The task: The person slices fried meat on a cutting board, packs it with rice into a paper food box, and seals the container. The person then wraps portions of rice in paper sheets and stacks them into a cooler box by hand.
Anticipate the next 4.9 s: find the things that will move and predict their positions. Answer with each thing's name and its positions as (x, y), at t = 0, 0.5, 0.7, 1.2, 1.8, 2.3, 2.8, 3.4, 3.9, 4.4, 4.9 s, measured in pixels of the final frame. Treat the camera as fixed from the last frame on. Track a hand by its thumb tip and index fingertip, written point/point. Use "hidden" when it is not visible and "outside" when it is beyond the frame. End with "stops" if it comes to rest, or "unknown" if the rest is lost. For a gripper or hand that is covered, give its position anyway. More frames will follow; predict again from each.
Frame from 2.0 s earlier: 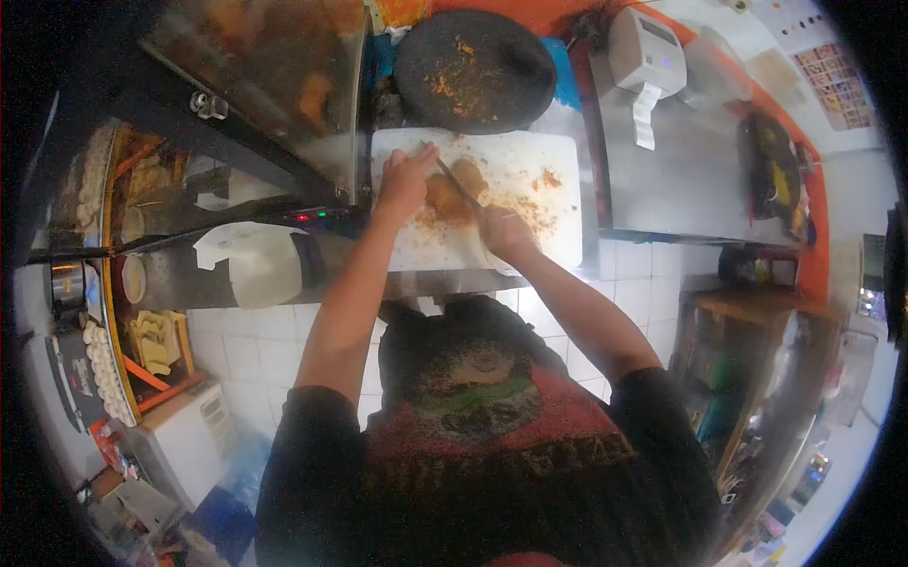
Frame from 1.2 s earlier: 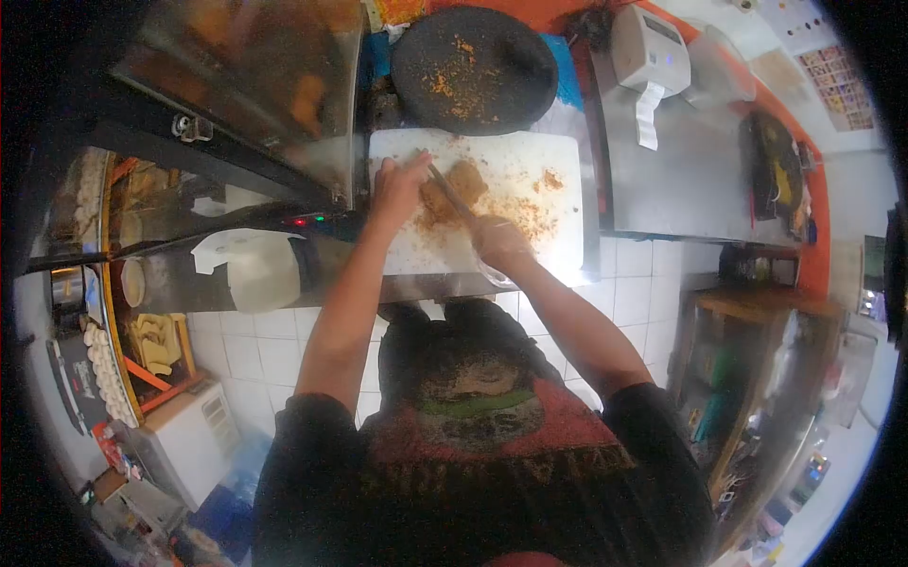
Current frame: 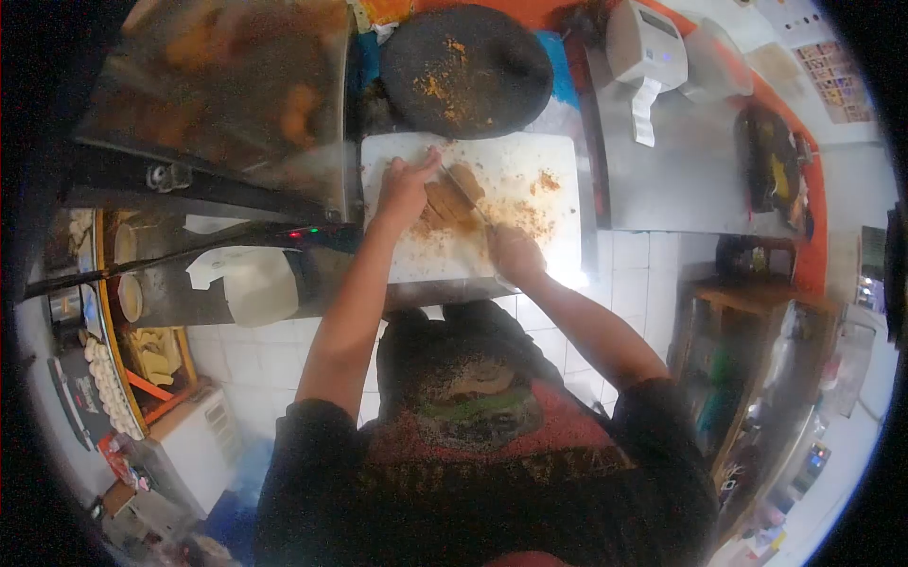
kitchen knife with blue handle: (475, 211) (487, 204) (483, 205) (487, 206) (483, 204) (488, 200) (528, 169) (535, 174) stops
breaded fried meat cutlet: (451, 197) (453, 197) (454, 195) (454, 196) (455, 196) (459, 195) (449, 199) (428, 204) (462, 201) (420, 230) (281, 286)
orange and white paper food box: (254, 282) (254, 282) (254, 282) (254, 282) (254, 282) (254, 282) (254, 282) (254, 282) (254, 282) (254, 282) (232, 280)
left hand: (416, 183)/(439, 155) (424, 178)/(449, 149) (425, 178)/(450, 152) (431, 176)/(455, 151) (433, 177)/(450, 156) (427, 183)/(444, 156) (377, 303)/(385, 277) (341, 333)/(341, 305) (311, 338)/(309, 314) (294, 353)/(286, 330) (263, 328)/(253, 318)
right hand: (488, 232)/(497, 240) (496, 230)/(507, 239) (497, 228)/(507, 238) (504, 226)/(512, 246) (507, 233)/(512, 235) (514, 235)/(523, 237) (530, 200)/(544, 179) (427, 201)/(450, 170) (450, 181)/(453, 178) (419, 214)/(408, 206) (262, 277)/(265, 262)

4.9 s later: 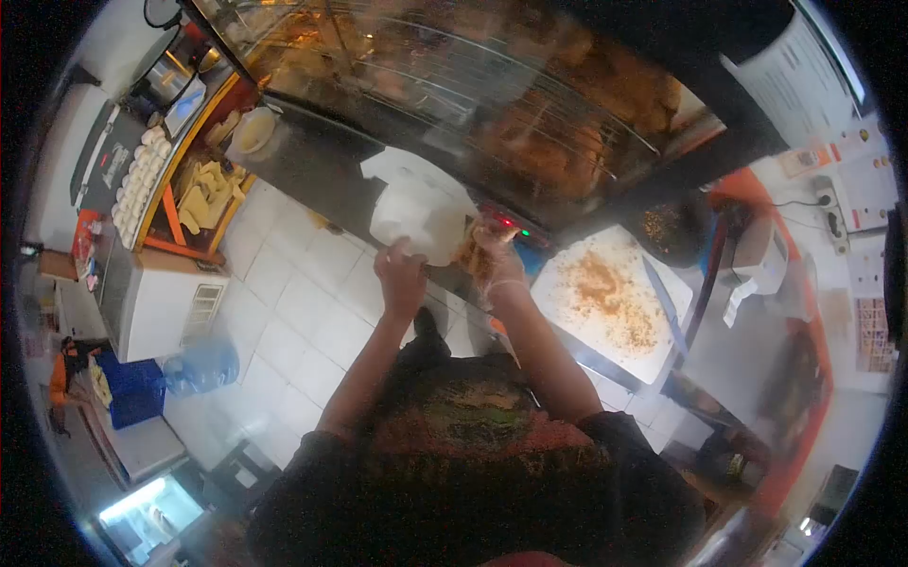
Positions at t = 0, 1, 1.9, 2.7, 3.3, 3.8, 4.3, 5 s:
breaded fried meat cutlet: (480, 252) (437, 235) (450, 250) stops
orange and white paper food box: (420, 210) (430, 216) (438, 225) stops
left hand: (419, 270)/(421, 255) (381, 233)/(378, 230) (404, 243)/(395, 216) (556, 317)/(562, 311) (579, 235)/(553, 170) (595, 246)/(562, 179) (418, 378)/(429, 361) (205, 271)/(210, 251)
right hand: (481, 233)/(481, 224) (408, 237)/(406, 222) (467, 257)/(468, 233) (601, 343)/(595, 316) (600, 224)/(606, 216) (618, 278)/(625, 269) (526, 288)/(531, 275) (242, 321)/(241, 304)

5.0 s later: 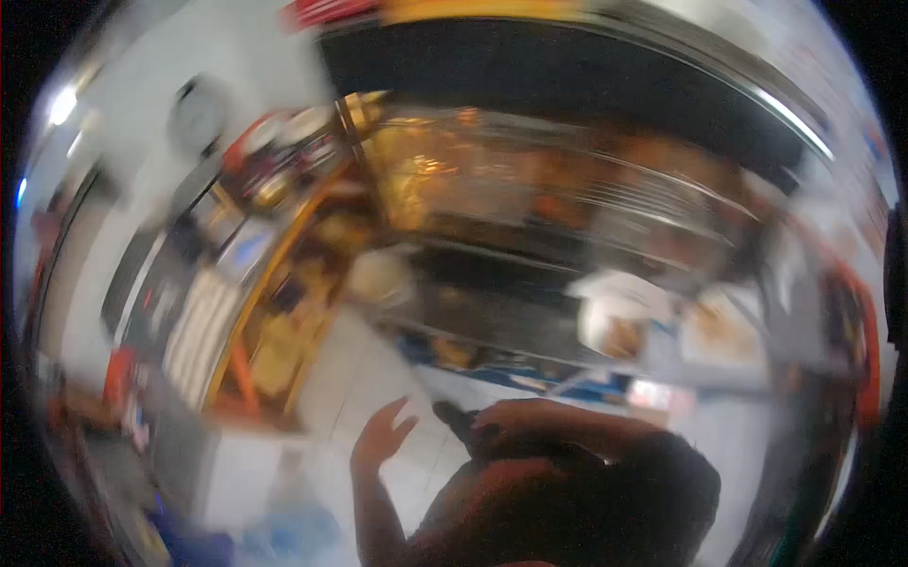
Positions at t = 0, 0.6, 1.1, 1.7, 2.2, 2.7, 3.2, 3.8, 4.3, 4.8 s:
gray cooler box lid: (135, 276) (135, 276) (122, 282) (96, 276) (89, 283) (87, 261) (123, 266) stops
paper-wrapped rice portion: hidden hidden hidden (135, 304) (161, 310) (111, 258) (235, 330) (566, 374) (586, 317) (597, 339)
white printed order slip: (805, 166) (805, 166) (805, 166) (805, 166) (805, 166) (805, 166) (805, 166) (805, 166) (805, 166) (821, 206)
left hand: (414, 421)/(404, 400) (201, 332)/(201, 327) (114, 324)/(108, 312) (80, 297)/(78, 293) (81, 305)/(79, 300) (78, 290)/(75, 284) (132, 299)/(128, 294) (393, 303)/(399, 302) (579, 332)/(566, 316) (594, 353)/(593, 339)
right hand: (492, 455)/(473, 443) (280, 331)/(270, 326) (184, 292)/(189, 288) (136, 300)/(135, 299) (165, 316)/(152, 313) (109, 256)/(113, 252) (218, 332)/(239, 322) (552, 372)/(580, 384) (649, 296)/(660, 291) (830, 223)/(825, 215)

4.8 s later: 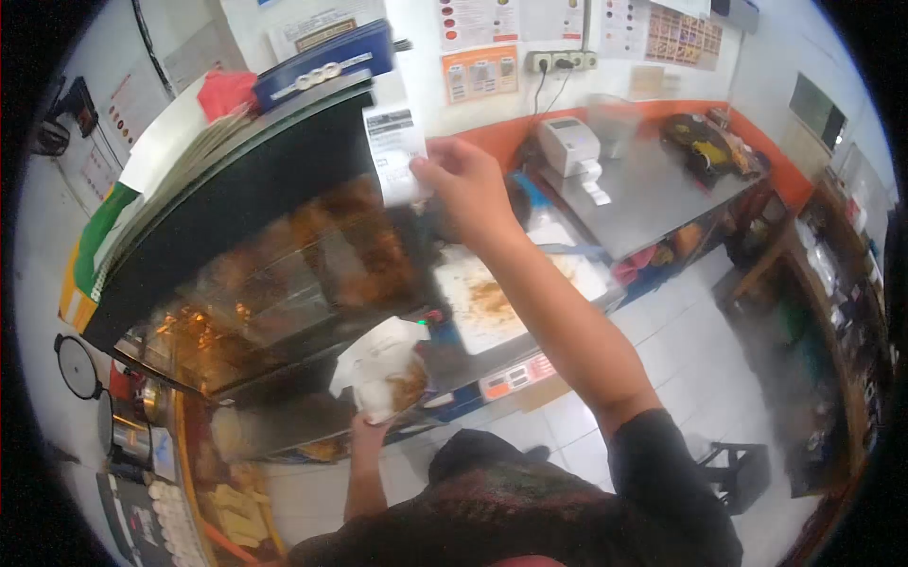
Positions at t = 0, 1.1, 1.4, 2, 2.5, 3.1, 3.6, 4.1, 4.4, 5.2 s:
breaded fried meat cutlet: (407, 386) (672, 197) (674, 180) (680, 178) (680, 178) (680, 178) (680, 178) (684, 175) (682, 180) (679, 192)
orange and white paper food box: (383, 371) (664, 181) (668, 168) (676, 169) (676, 169) (676, 169) (676, 169) (682, 168) (675, 176) (672, 180)
paper-wrapped rice portion: (373, 397) (655, 190) (660, 176) (670, 179) (670, 179) (670, 179) (670, 179) (677, 179) (675, 184) (670, 195)
white printed order slip: (396, 153) (693, 216) (682, 191) (691, 199) stops
small dark sauce packet: hidden hidden hidden hidden (739, 145) (738, 143) (719, 143) (684, 158) hidden hidden
left hand: (370, 413)/(374, 396) (655, 196)/(652, 192) (665, 185)/(660, 182) (661, 191)/(652, 193) (665, 195)/(650, 197) (660, 206)/(649, 211) (660, 169)/(650, 162) (675, 167)/(673, 162) (680, 182)/(679, 175) (669, 177)/(665, 178)
right hand: (413, 164)/(417, 152) (702, 211)/(703, 208) (693, 197)/(693, 197) (739, 145)/(737, 146) (734, 148)/(735, 150) (739, 148)/(740, 149) (721, 141)/(718, 139) (689, 151)/(687, 142) (688, 168)/(685, 161) (687, 172)/(689, 170)

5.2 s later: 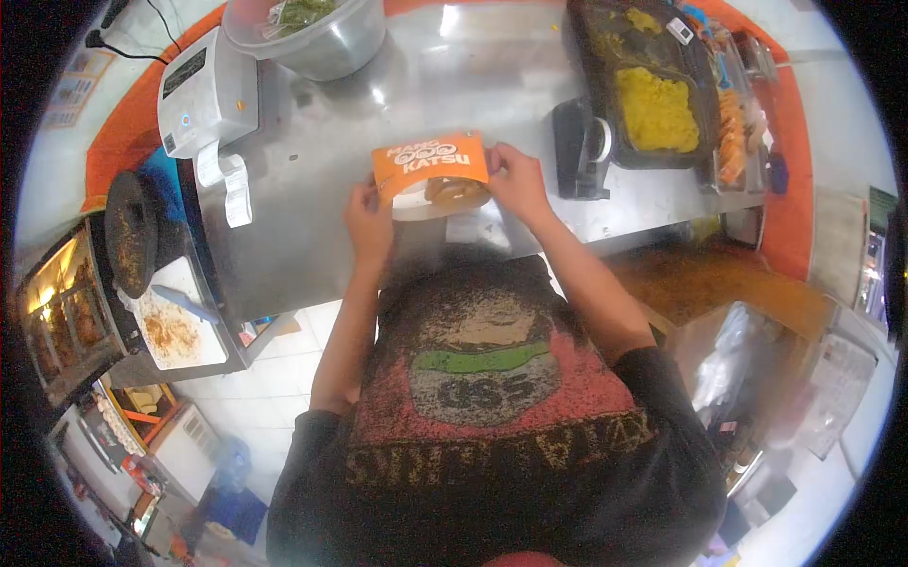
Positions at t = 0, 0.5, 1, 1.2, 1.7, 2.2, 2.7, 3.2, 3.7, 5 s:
orange and white paper food box: (431, 173) (432, 175) (436, 174) (436, 175) (437, 177) (449, 170) (449, 171) (453, 158) (436, 169) (428, 163)
left hand: (390, 189)/(380, 187) (388, 200)/(376, 180) (405, 218)/(386, 183) (403, 221)/(393, 195) (420, 222)/(413, 190) (445, 204)/(451, 156) (445, 205)/(452, 157) (458, 192)/(448, 140) (448, 194)/(417, 141) (447, 201)/(421, 156)
right hand: (486, 170)/(498, 168) (476, 182)/(487, 149) (476, 209)/(474, 158) (478, 202)/(472, 159) (482, 201)/(474, 174) (606, 182)/(624, 176) (597, 213)/(597, 210) (488, 194)/(495, 181) (481, 161)/(507, 154) (600, 182)/(609, 176)

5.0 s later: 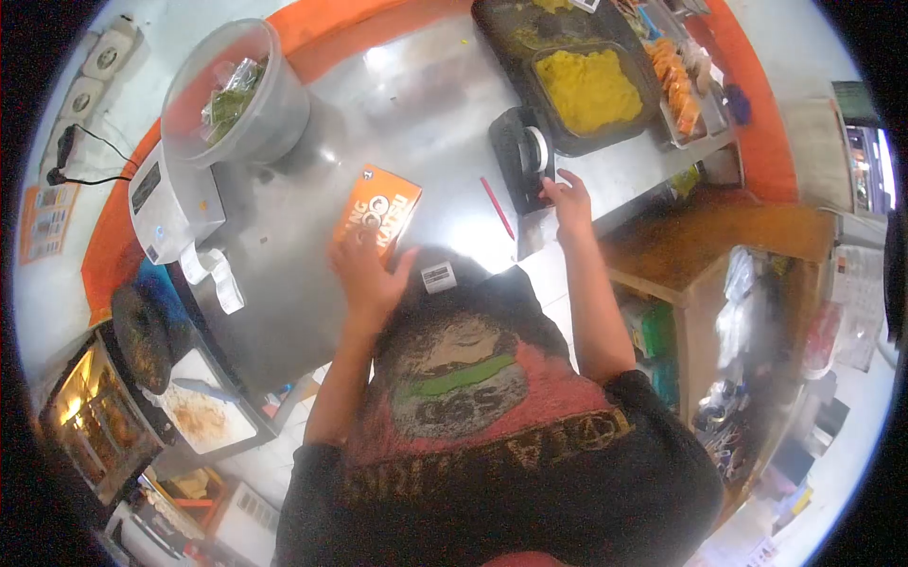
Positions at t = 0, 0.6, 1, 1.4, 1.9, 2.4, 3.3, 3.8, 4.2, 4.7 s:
orange and white paper food box: (377, 215) (372, 221) (374, 224) (373, 218) (353, 252) (347, 372) hidden hidden hidden hidden
white printed order slip: (438, 276) (438, 262) (367, 230) (371, 226) (346, 269) (346, 373) hidden hidden hidden hidden
left hand: (399, 248)/(362, 216) (435, 269)/(430, 256) (361, 239)/(343, 220) (368, 240)/(367, 220) (356, 354)/(337, 345) (475, 451)/(480, 450) (388, 498)/(389, 494) (363, 517)/(365, 513) (321, 547)/(322, 545) (286, 537)/(288, 536)
right hand: (546, 182)/(556, 171) (549, 221)/(551, 221) (397, 216)/(396, 205) (391, 201)/(397, 178) (386, 233)/(384, 226) (322, 454)/(316, 452) (261, 506)/(261, 505) (250, 510)/(250, 507) (233, 482)/(236, 478) (209, 470)/(216, 471)

